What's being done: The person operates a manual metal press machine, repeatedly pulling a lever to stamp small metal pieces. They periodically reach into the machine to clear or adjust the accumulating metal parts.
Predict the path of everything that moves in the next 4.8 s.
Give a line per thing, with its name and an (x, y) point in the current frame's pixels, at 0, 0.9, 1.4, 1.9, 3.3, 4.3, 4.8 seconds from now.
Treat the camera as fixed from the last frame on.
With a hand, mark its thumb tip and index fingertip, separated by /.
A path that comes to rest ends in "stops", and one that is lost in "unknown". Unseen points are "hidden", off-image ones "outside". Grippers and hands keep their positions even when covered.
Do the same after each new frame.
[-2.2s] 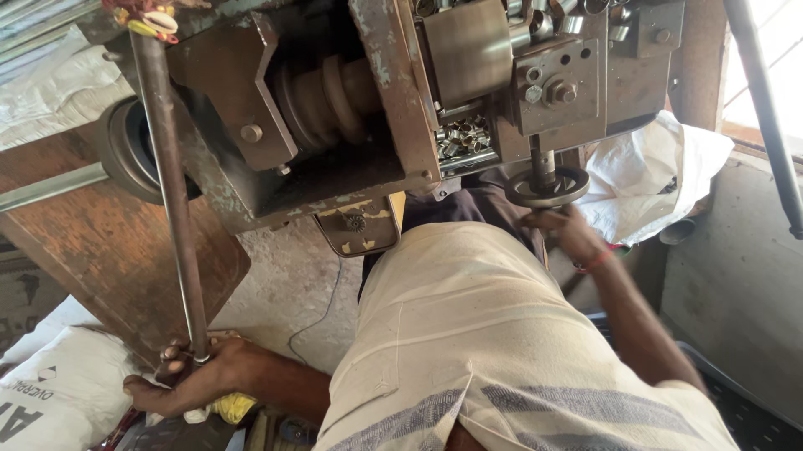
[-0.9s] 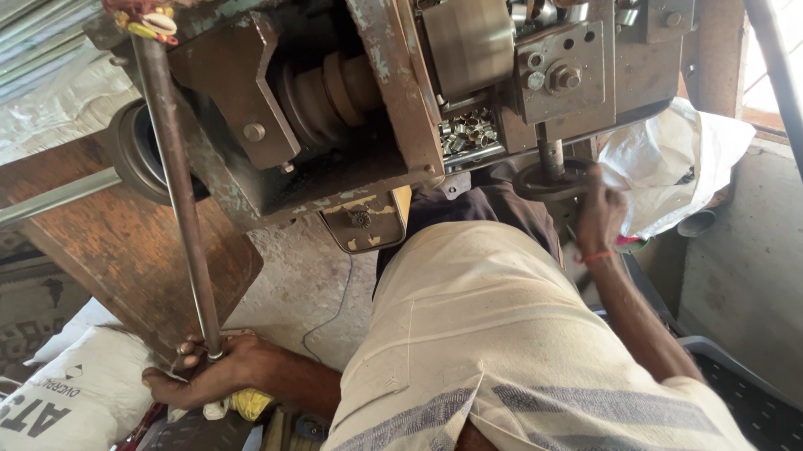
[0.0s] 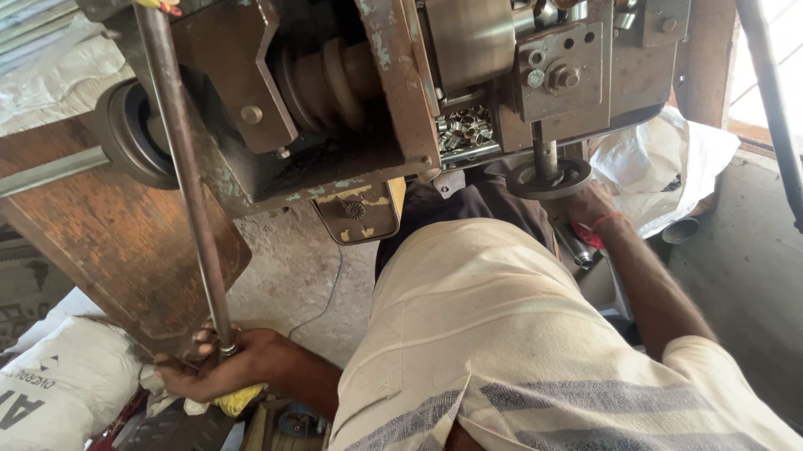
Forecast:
left hand: (193, 346)/(161, 358) (138, 377)/(143, 359) (139, 374)/(146, 358) (139, 377)/(141, 360) (133, 375)/(146, 361) (135, 371)/(145, 353) (152, 369)/(154, 347)
right hand: (551, 195)/(559, 187) (604, 173)/(569, 185) (625, 157)/(586, 188) (537, 185)/(531, 183) (594, 180)/(563, 199) (543, 188)/(548, 180) (553, 194)/(553, 181)

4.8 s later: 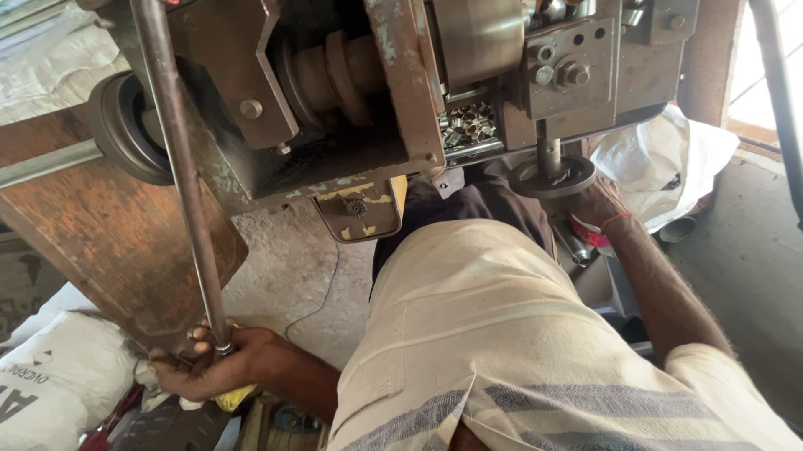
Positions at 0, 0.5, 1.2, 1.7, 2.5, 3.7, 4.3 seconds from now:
left hand: (158, 371)/(159, 349) (142, 376)/(149, 356) (147, 374)/(157, 356) (147, 379)/(157, 360) (172, 378)/(173, 350) (146, 377)/(155, 358) (149, 377)/(155, 360)
right hand: (556, 189)/(556, 176) (586, 191)/(575, 183) (628, 157)/(585, 166) (621, 160)/(582, 178) (550, 198)/(547, 180) (629, 157)/(585, 168) (593, 176)/(572, 198)

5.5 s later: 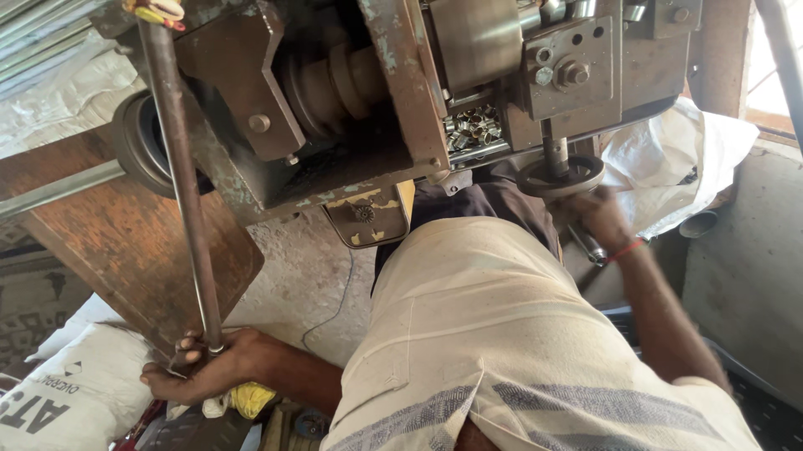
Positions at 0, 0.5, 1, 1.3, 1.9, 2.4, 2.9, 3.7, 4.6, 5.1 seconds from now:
left hand: (145, 381)/(153, 363) (140, 377)/(147, 357) (138, 373)/(150, 354) (139, 371)/(152, 351) (166, 376)/(161, 351) (143, 372)/(156, 355) stops
right hand: (567, 194)/(558, 187) (605, 170)/(571, 180) (629, 152)/(585, 181) (522, 191)/(521, 198) (549, 190)/(549, 175) (536, 207)/(528, 208) (536, 198)/(533, 201) (628, 152)/(588, 183) (542, 208)/(533, 210) (514, 199)/(511, 199)

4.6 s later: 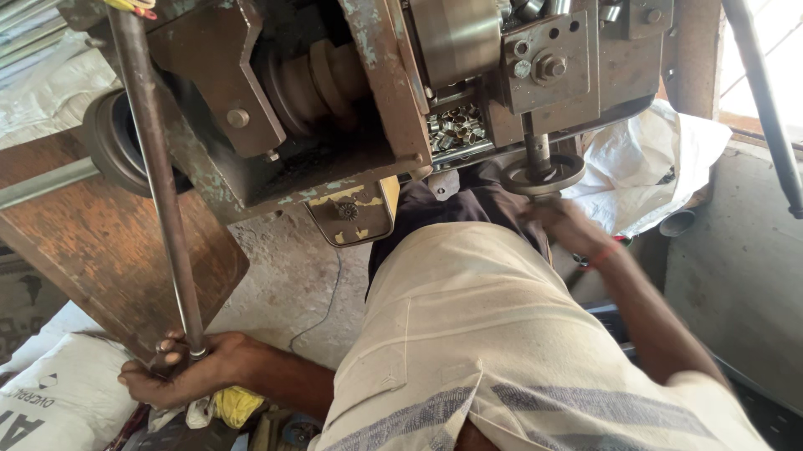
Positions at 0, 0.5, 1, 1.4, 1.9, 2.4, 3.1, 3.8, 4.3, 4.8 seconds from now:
left hand: (126, 380)/(136, 360) (123, 381)/(133, 360) (120, 380)/(131, 360) (119, 381)/(133, 358) (125, 379)/(133, 357) (126, 378)/(135, 358) (145, 379)/(155, 358) (123, 384)/(131, 364) stops
right hand: (529, 208)/(520, 210) (502, 200)/(499, 201) (513, 198)/(506, 201) (604, 154)/(563, 168) (578, 168)/(557, 196) (547, 198)/(535, 198) (494, 195)/(498, 187) (512, 199)/(511, 193) (611, 156)/(572, 167) (552, 176)/(540, 195)

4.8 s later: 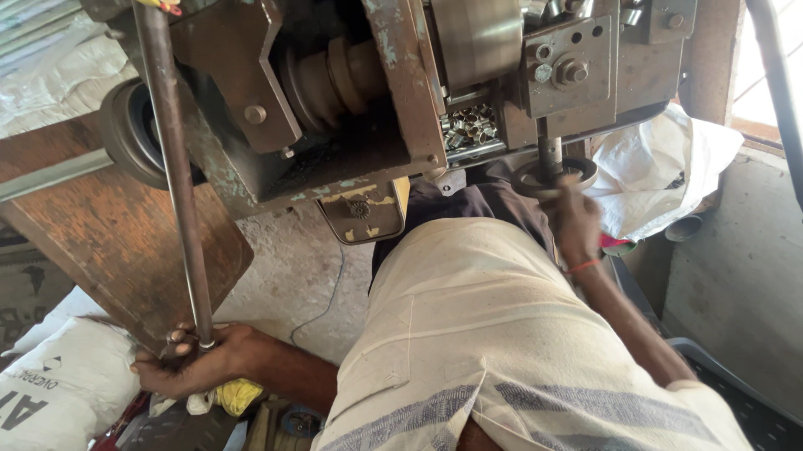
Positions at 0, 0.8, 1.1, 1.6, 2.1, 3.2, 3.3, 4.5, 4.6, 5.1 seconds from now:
left hand: (136, 375)/(147, 356) (162, 370)/(164, 348) (134, 378)/(148, 358) (134, 374)/(150, 355) (133, 373)/(146, 353) (149, 368)/(155, 345) (149, 375)/(160, 357) (138, 373)/(153, 352) stops
right hand: (563, 181)/(550, 199) (552, 194)/(558, 181) (541, 207)/(538, 202) (574, 185)/(554, 192) (621, 154)/(578, 177) (553, 187)/(551, 178) (520, 196)/(517, 189) (620, 159)/(582, 162) (622, 160)/(582, 166) (562, 182)/(547, 201)

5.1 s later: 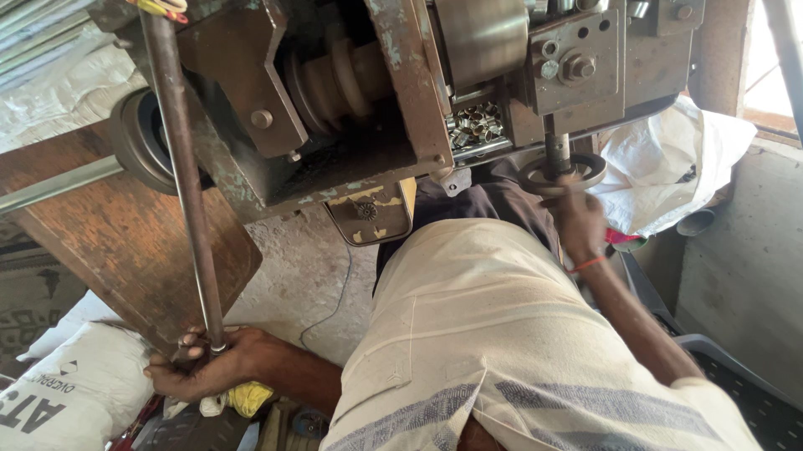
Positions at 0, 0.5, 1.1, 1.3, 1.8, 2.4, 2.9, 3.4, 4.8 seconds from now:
left hand: (150, 377)/(160, 356) (149, 378)/(155, 357) (167, 377)/(174, 358) (149, 380)/(164, 362) (145, 376)/(159, 359) (149, 378)/(162, 361) (146, 377)/(158, 358) (171, 374)/(175, 349) (147, 378)/(162, 358)
right hand: (564, 178)/(550, 197) (545, 211)/(536, 205) (513, 196)/(508, 186) (526, 200)/(523, 197) (542, 195)/(535, 198) (628, 148)/(586, 159) (525, 189)/(529, 188) (551, 188)/(551, 178) (557, 179)/(556, 167)

